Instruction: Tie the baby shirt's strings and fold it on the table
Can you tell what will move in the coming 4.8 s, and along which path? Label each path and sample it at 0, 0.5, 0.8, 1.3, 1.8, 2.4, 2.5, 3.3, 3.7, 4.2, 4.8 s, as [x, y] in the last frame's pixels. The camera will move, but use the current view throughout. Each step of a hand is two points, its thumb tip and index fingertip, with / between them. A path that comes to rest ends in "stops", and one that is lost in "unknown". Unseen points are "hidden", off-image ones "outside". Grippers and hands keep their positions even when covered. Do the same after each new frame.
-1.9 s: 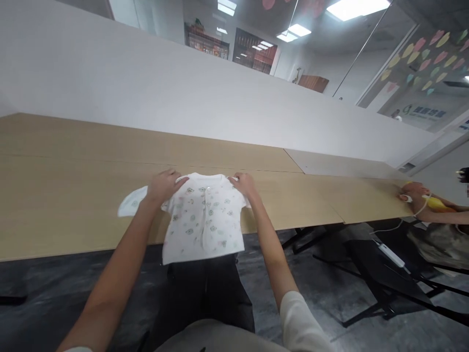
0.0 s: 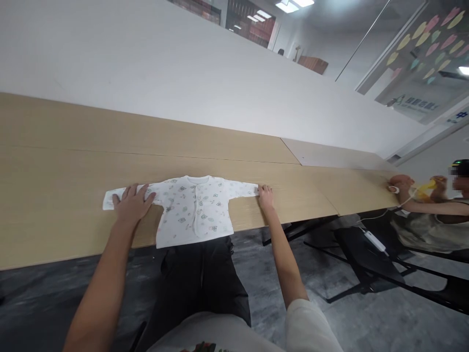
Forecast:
left hand: [152, 193]/[146, 185] [194, 185]/[196, 186] [194, 187]/[196, 186] [194, 187]/[196, 183] [196, 186]/[200, 183] [197, 187]/[200, 185] [197, 189]/[201, 189] [196, 197]/[196, 199] [196, 197]/[199, 198] [198, 197]/[199, 195] [196, 214]/[196, 215]
right hand: [262, 192]/[257, 190] [201, 184]/[196, 184] [201, 187]/[196, 185] [202, 188]/[199, 185] [200, 187]/[198, 182] [205, 186]/[203, 181] [205, 186]/[202, 183] [202, 197]/[200, 199] [202, 197]/[199, 197] [206, 194]/[205, 189] [202, 214]/[198, 213]

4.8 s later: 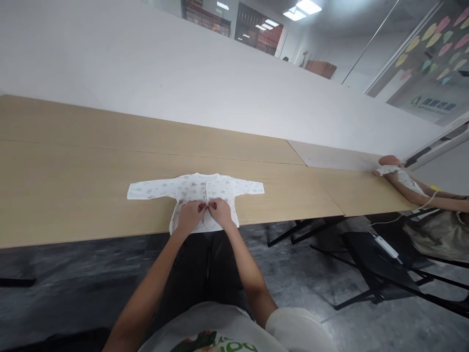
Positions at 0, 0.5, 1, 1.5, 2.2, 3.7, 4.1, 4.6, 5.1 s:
left hand: [205, 207]/[205, 209] [206, 205]/[206, 207] [207, 206]/[209, 204] [203, 183]/[207, 184] [206, 183]/[207, 180] [205, 182]/[207, 178] [206, 181]/[207, 181] [202, 192]/[204, 195] [207, 193]/[208, 196]
right hand: [210, 207]/[207, 207] [212, 205]/[208, 206] [213, 205]/[210, 199] [209, 183]/[210, 185] [211, 185]/[208, 181] [209, 184]/[210, 181] [210, 183]/[210, 181] [208, 189]/[208, 192] [213, 193]/[210, 197]

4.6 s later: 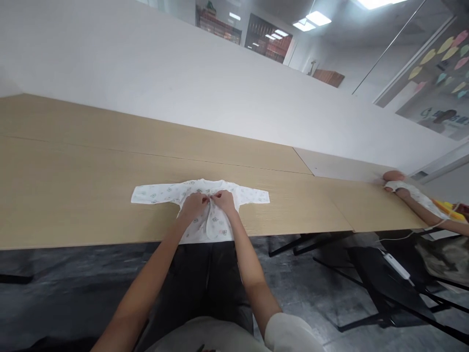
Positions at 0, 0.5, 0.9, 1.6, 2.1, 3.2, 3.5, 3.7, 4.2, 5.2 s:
left hand: [205, 199]/[207, 202] [211, 200]/[211, 204] [210, 198]/[211, 202] [209, 198]/[210, 204] [208, 198]/[210, 191] [208, 214]/[211, 213] [211, 214]/[210, 214] [210, 213]/[210, 213] stops
right hand: [212, 196]/[212, 199] [217, 201]/[214, 204] [216, 200]/[211, 203] [214, 200]/[211, 201] [214, 200]/[212, 204] [211, 213]/[212, 216] [217, 214]/[216, 218] [216, 212]/[215, 214] [214, 211]/[212, 211] [213, 214]/[214, 212]

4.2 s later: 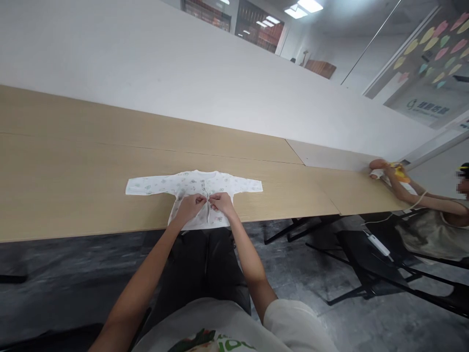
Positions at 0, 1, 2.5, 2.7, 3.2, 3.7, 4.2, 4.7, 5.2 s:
white patterned baby shirt: [204, 198] [204, 198] [206, 200] [206, 201] [203, 200] [205, 138] [203, 193] [200, 197] [204, 195]
left hand: [205, 200]/[206, 201] [203, 199]/[204, 202] [206, 198]/[209, 193] [201, 198]/[204, 193] [184, 177]/[179, 177] [169, 121]/[154, 121] [160, 206]/[161, 205] [154, 217]/[159, 210] [163, 217]/[168, 209]
right hand: [210, 200]/[207, 200] [208, 203]/[210, 201] [215, 190]/[211, 187] [221, 182]/[219, 181] [229, 175]/[229, 178] [239, 133]/[246, 139] [239, 201]/[237, 203] [260, 205]/[254, 201] [267, 201]/[262, 196]

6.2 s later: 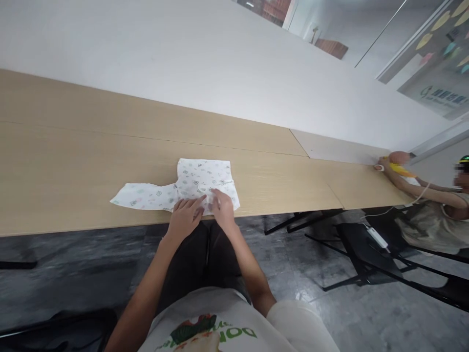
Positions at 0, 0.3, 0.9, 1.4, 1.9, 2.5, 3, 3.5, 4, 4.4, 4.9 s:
left hand: [201, 209]/[205, 196] [206, 204]/[208, 198] [200, 208]/[201, 201] [180, 209]/[179, 200] [128, 199]/[107, 201] [153, 192]/[132, 186] [145, 185]/[145, 187] [199, 204]/[202, 194] [179, 216]/[191, 202] [183, 212]/[194, 203] [197, 210]/[200, 200]
right hand: [216, 198]/[210, 190] [233, 201]/[232, 193] [229, 204]/[228, 197] [229, 200]/[229, 193] [229, 202]/[228, 194] [228, 202]/[227, 194] [227, 198]/[227, 192] [211, 184]/[210, 179] [216, 187]/[217, 179] [217, 190]/[213, 182] [216, 195]/[212, 192]

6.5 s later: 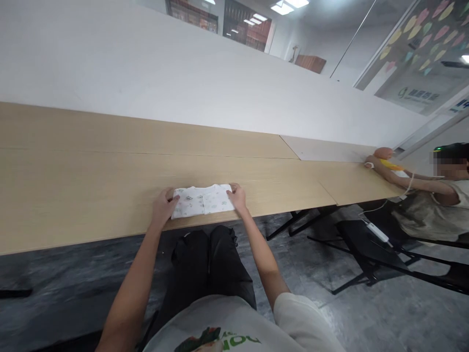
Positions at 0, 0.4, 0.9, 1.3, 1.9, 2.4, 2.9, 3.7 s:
left hand: [178, 197]/[173, 189] [178, 198]/[171, 188] [176, 201]/[178, 198] [175, 200]/[178, 199] [181, 205]/[178, 198] [184, 204]/[181, 197] [186, 207]/[181, 197] [176, 193]/[176, 189]

